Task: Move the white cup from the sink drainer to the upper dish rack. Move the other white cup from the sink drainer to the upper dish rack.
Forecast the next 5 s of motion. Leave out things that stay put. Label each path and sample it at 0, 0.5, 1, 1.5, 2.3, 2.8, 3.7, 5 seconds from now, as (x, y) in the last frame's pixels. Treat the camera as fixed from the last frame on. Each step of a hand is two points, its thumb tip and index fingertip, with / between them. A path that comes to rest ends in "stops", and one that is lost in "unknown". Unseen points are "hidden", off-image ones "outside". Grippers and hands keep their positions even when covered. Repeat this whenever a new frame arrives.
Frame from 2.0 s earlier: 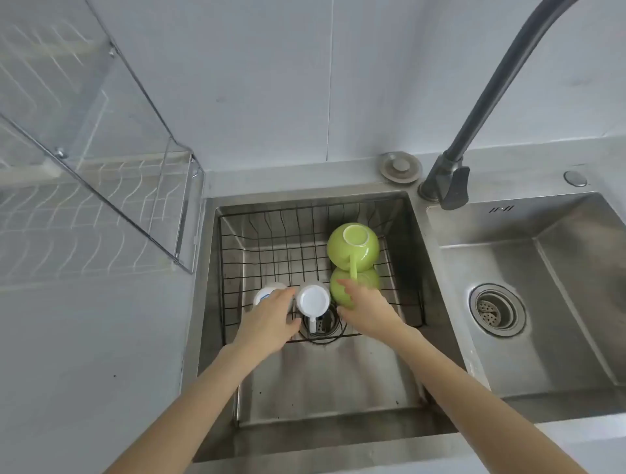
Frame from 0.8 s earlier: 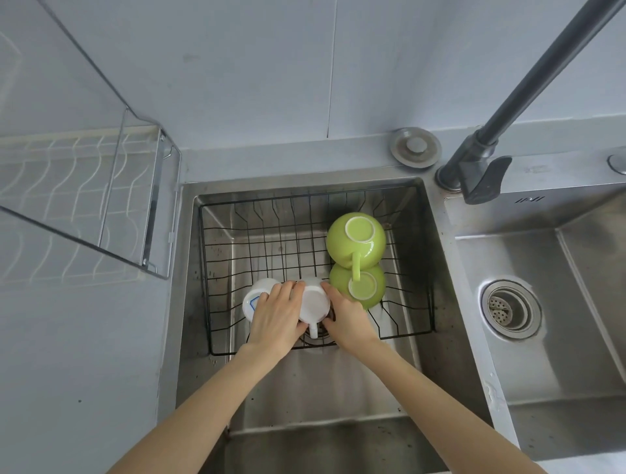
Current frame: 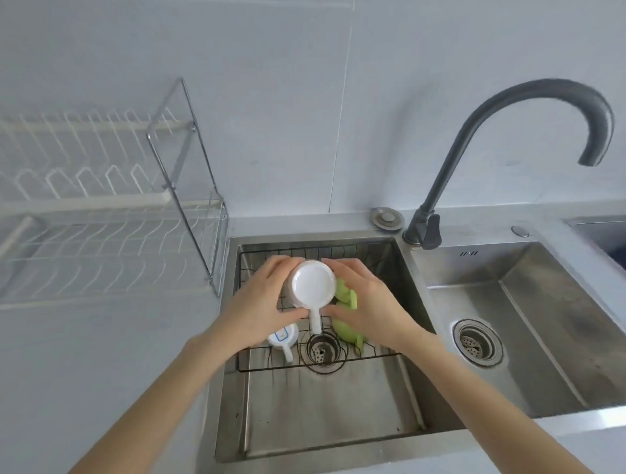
plain white mug: (313, 287) (186, 252) (18, 173) (50, 85) (133, 162) stops
left hand: (313, 308)/(308, 255) (161, 278)/(161, 188) outside (19, 84)/(19, 31) (112, 154)/(121, 131) (78, 121)/(82, 86) (224, 155)/(216, 94) (279, 330)/(273, 295)
right hand: (319, 310)/(317, 259) (186, 273)/(185, 211) (30, 185)/(41, 115) (25, 79)/(35, 15) (115, 151)/(134, 125) (105, 122)/(103, 83) (271, 170)/(262, 99) (309, 321)/(296, 290)

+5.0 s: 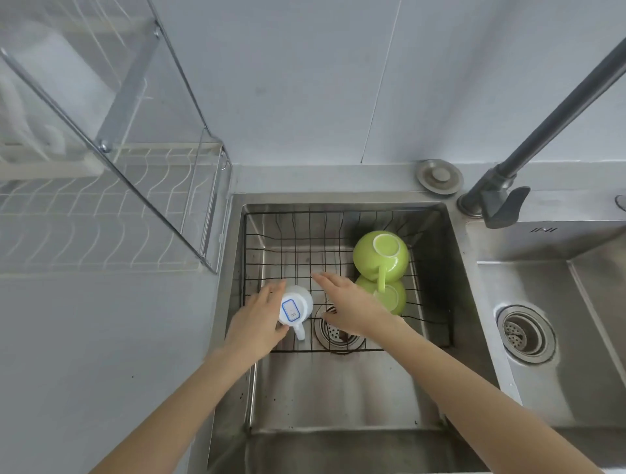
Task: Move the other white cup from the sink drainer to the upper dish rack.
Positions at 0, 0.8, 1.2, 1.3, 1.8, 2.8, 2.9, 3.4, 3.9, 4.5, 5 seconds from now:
white mug with blue label: (294, 305) (295, 307) (306, 309) (308, 304) (314, 297) outside outside outside outside outside outside
left hand: (289, 319)/(285, 274) (292, 320)/(286, 288) (304, 319)/(303, 284) (305, 319)/(306, 280) (307, 317)/(306, 273) outside outside unknown
right hand: (326, 310)/(313, 269) (309, 316)/(300, 287) (314, 322)/(312, 287) (314, 324)/(314, 288) (324, 320)/(316, 276) outside outside outside outside outside outside

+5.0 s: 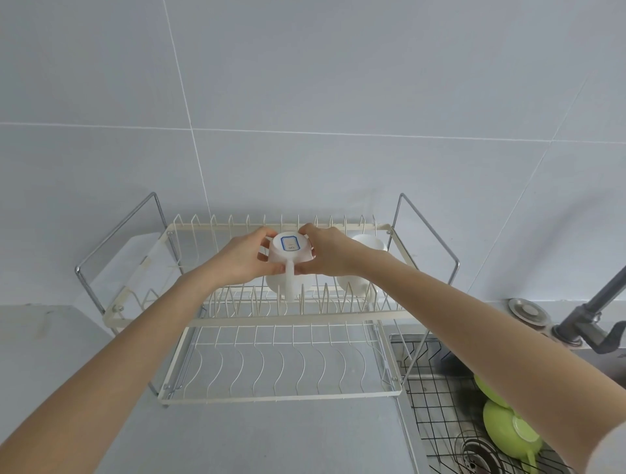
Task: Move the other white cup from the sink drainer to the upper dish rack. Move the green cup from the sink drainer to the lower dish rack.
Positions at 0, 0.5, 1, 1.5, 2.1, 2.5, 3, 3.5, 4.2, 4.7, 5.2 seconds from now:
green cup: (492, 389) (492, 389) (492, 389) (492, 389) (492, 389) (492, 389) (492, 389) (492, 384) (511, 393) (509, 440) (438, 464)
left hand: (291, 268)/(284, 235) (281, 251)/(275, 220) (360, 249)/(350, 200) (517, 276)/(496, 221) (569, 321)/(544, 276) (551, 350)/(524, 316) (516, 373)/(493, 361) (504, 369)/(484, 368) (523, 383)/(497, 377) (530, 468)/(489, 432) outside/(410, 456)
right hand: (290, 271)/(300, 237) (310, 259)/(306, 217) (402, 265)/(390, 214) (560, 294)/(541, 231) (613, 342)/(585, 292) (575, 350)/(555, 317) (535, 375)/(528, 360) (518, 372)/(516, 366) (544, 381)/(538, 370) (559, 439)/(543, 411) (480, 470)/(475, 433)

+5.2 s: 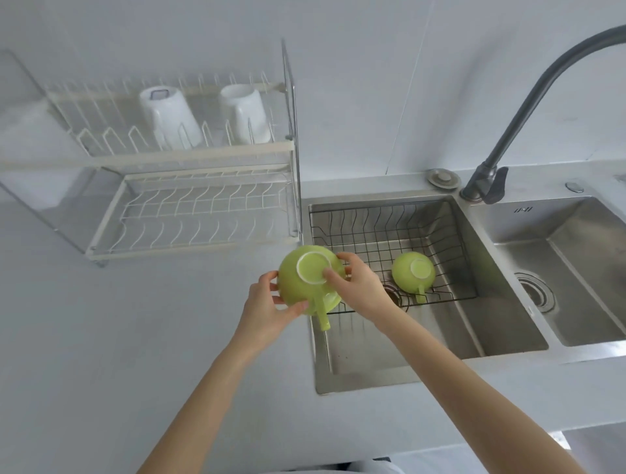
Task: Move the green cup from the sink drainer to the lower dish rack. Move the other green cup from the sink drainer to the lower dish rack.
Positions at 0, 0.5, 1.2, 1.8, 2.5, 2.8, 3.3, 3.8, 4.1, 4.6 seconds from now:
green cup: (311, 279) (259, 257) (254, 209) (259, 206) stops
left hand: (307, 301)/(280, 270) (248, 275)/(227, 242) (247, 222)/(231, 193) (252, 215)/(238, 194) (245, 214)/(233, 186) (234, 222)/(229, 194) (279, 261)/(271, 225) (377, 264)/(363, 231) (415, 258)/(397, 229) (417, 257)/(395, 243)
right hand: (322, 266)/(335, 251) (245, 265)/(279, 231) (242, 207)/(272, 184) (249, 200)/(276, 185) (243, 203)/(269, 177) (245, 220)/(257, 184) (303, 264)/(313, 225) (397, 265)/(404, 231) (429, 259)/(435, 229) (429, 259)/(434, 238)

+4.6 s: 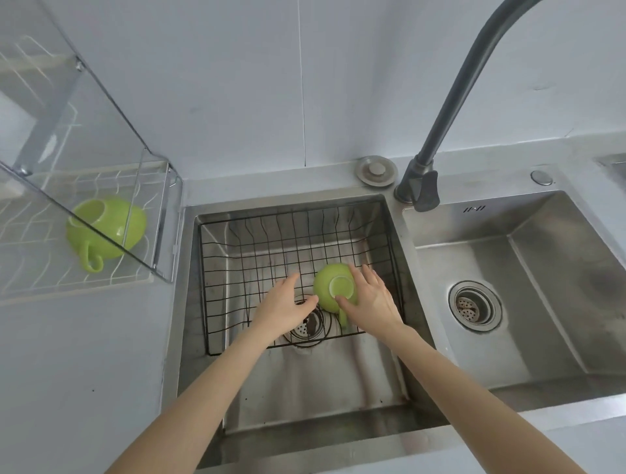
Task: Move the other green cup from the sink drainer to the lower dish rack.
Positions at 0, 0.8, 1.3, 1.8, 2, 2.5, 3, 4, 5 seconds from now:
green cup: (335, 287) (336, 284) (334, 281) (303, 290) (269, 306) (124, 343) outside (4, 246) (16, 242)
left hand: (317, 294)/(299, 268) (335, 287)/(317, 279) (329, 284)/(310, 276) (292, 303)/(277, 277) (257, 334)/(238, 286) (97, 369)/(86, 313) outside outside (14, 248)/(5, 212)
right hand: (335, 293)/(350, 260) (345, 284)/(356, 271) (339, 277)/(354, 265) (308, 278)/(328, 262) (268, 298)/(292, 269) (95, 372)/(149, 296) outside/(40, 281) outside/(32, 232) (67, 248)/(99, 199)

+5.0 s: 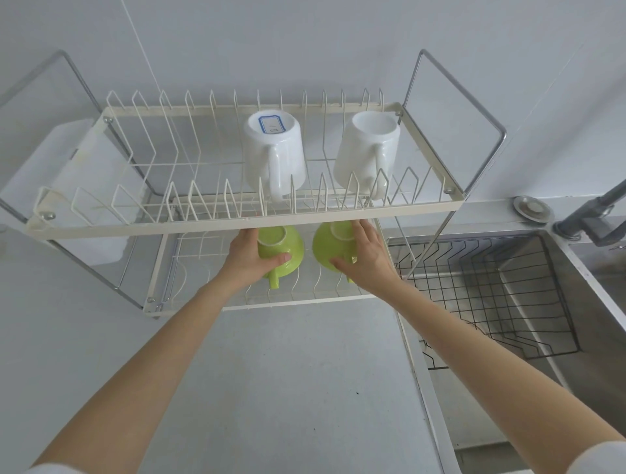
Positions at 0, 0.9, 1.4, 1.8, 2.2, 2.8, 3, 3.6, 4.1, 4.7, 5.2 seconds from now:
white mug with blue label: (275, 152) (275, 152) (275, 152) (275, 152) (275, 152) (275, 152) (275, 152) (275, 152) (289, 157) (302, 155) (297, 155)
left hand: (288, 256)/(268, 224) (295, 255)/(277, 223) (294, 258)/(278, 226) (294, 257)/(274, 228) (295, 287)/(275, 233) (318, 279)/(307, 202) (313, 242)/(299, 163) (289, 135)/(271, 88) (304, 140)/(291, 101) (318, 140)/(303, 100) (312, 142)/(299, 104)
right hand: (331, 258)/(352, 218) (337, 257)/(353, 218) (338, 258)/(352, 219) (335, 259)/(352, 218) (344, 277)/(353, 224) (376, 285)/(383, 209) (384, 244)/(389, 167) (374, 133)/(368, 77) (363, 132)/(364, 102) (358, 134)/(361, 105) (351, 138)/(355, 105)

